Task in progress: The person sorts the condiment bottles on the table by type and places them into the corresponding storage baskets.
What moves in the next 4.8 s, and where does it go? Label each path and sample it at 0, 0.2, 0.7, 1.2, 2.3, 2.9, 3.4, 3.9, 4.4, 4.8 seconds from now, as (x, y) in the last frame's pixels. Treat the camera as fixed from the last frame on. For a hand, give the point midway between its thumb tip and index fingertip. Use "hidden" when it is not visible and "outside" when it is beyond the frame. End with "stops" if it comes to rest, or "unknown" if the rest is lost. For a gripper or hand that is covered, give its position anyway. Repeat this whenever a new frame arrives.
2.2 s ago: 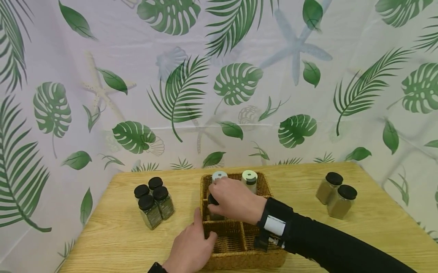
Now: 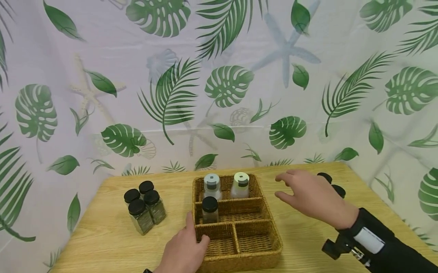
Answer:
black-lidded jar of brown spice: (339, 193) (339, 193) (335, 206) (335, 204) (332, 206) (317, 198) (291, 190) (261, 193) (242, 200) (237, 203)
right hand: (278, 185) (296, 182) (318, 180) (328, 187) (326, 191) (311, 187) (288, 179) (261, 182) (243, 191) (238, 192)

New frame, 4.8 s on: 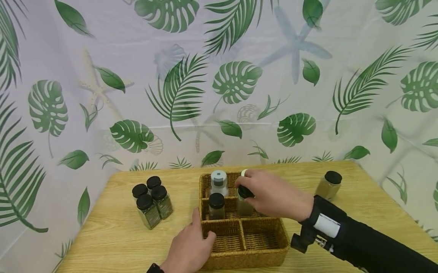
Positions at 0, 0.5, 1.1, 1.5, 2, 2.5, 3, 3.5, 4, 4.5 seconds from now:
right hand: (245, 190) (243, 195) (242, 199) (240, 199) (245, 194) (278, 179) (307, 175) (318, 176) (321, 176) (325, 178)

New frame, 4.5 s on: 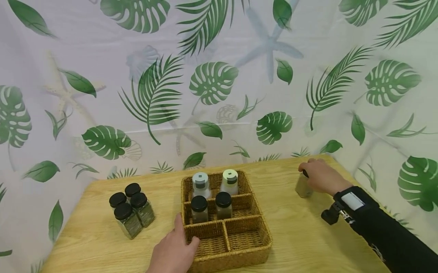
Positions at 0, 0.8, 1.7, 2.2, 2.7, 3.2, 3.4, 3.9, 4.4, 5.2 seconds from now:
black-lidded jar of brown spice: (305, 184) (297, 185) (264, 187) (249, 192) (243, 201) stops
right hand: (303, 172) (293, 172) (264, 173) (250, 178) (244, 187) (241, 193) (241, 194) (239, 192) (250, 179) (246, 175)

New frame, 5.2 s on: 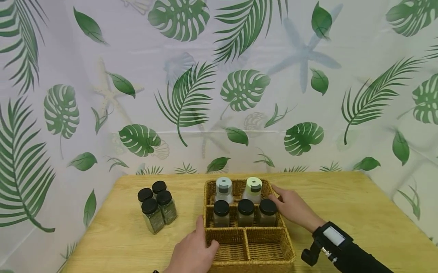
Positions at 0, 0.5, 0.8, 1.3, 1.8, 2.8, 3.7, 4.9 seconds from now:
black-lidded jar of green herbs: (167, 208) (167, 208) (167, 208) (169, 205) (170, 204) (181, 204) (224, 206) (275, 230)
left hand: (216, 220) (216, 219) (210, 209) (178, 190) (178, 190) (189, 186) (232, 187) (284, 224)

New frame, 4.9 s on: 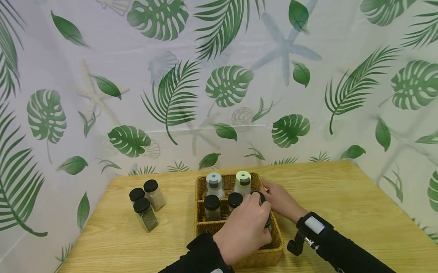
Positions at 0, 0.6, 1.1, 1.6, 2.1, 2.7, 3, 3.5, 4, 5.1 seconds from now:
black-lidded jar of green herbs: (264, 221) (271, 233) (270, 233) (266, 232) stops
black-lidded jar of green herbs: (146, 215) (146, 215) (146, 215) (146, 215) (146, 215) (147, 215) (147, 215) (148, 215) (148, 218) (179, 208)
left hand: (270, 214) (276, 221) (276, 219) (260, 205) (219, 197) (177, 193) (173, 194) (166, 199) (162, 200) (190, 190)

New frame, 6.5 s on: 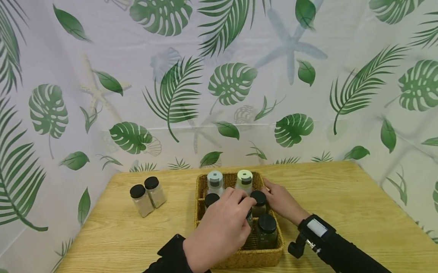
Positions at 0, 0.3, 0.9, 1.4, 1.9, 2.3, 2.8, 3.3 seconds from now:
black-lidded jar of green herbs: (246, 222) (248, 227) (252, 232) stops
left hand: (255, 204) (258, 205) (261, 214) (259, 216) (258, 214) (220, 191) (182, 181) (171, 177)

